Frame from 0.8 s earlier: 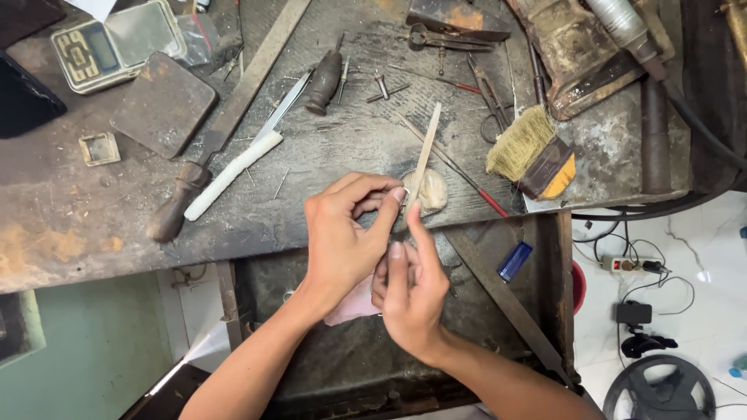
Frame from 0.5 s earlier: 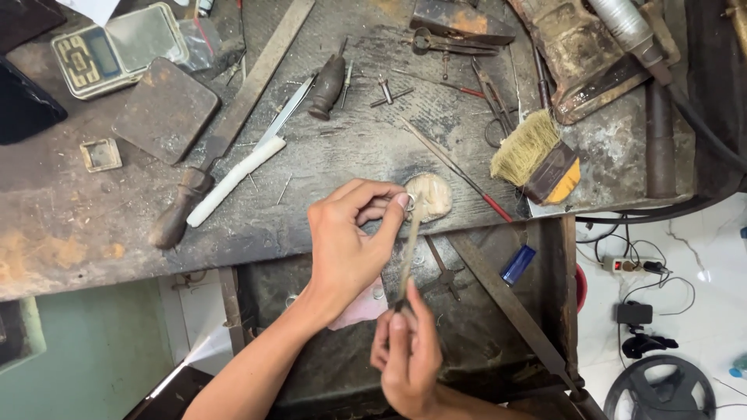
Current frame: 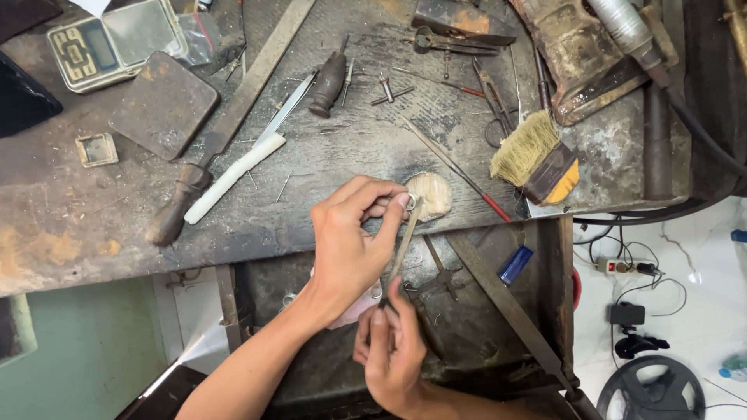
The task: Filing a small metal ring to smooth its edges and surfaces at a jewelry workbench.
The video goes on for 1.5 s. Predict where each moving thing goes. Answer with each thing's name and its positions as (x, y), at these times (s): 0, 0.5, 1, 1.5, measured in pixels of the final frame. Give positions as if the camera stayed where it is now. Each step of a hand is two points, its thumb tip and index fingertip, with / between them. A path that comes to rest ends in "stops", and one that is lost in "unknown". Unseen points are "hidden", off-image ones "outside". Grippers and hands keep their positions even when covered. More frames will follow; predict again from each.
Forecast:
slim metal hand file: (402, 251) (411, 234) (425, 178) (424, 173)
right hand: (379, 304)/(387, 269) (389, 296)/(400, 257) (398, 273)/(409, 236) (402, 271)/(413, 233)

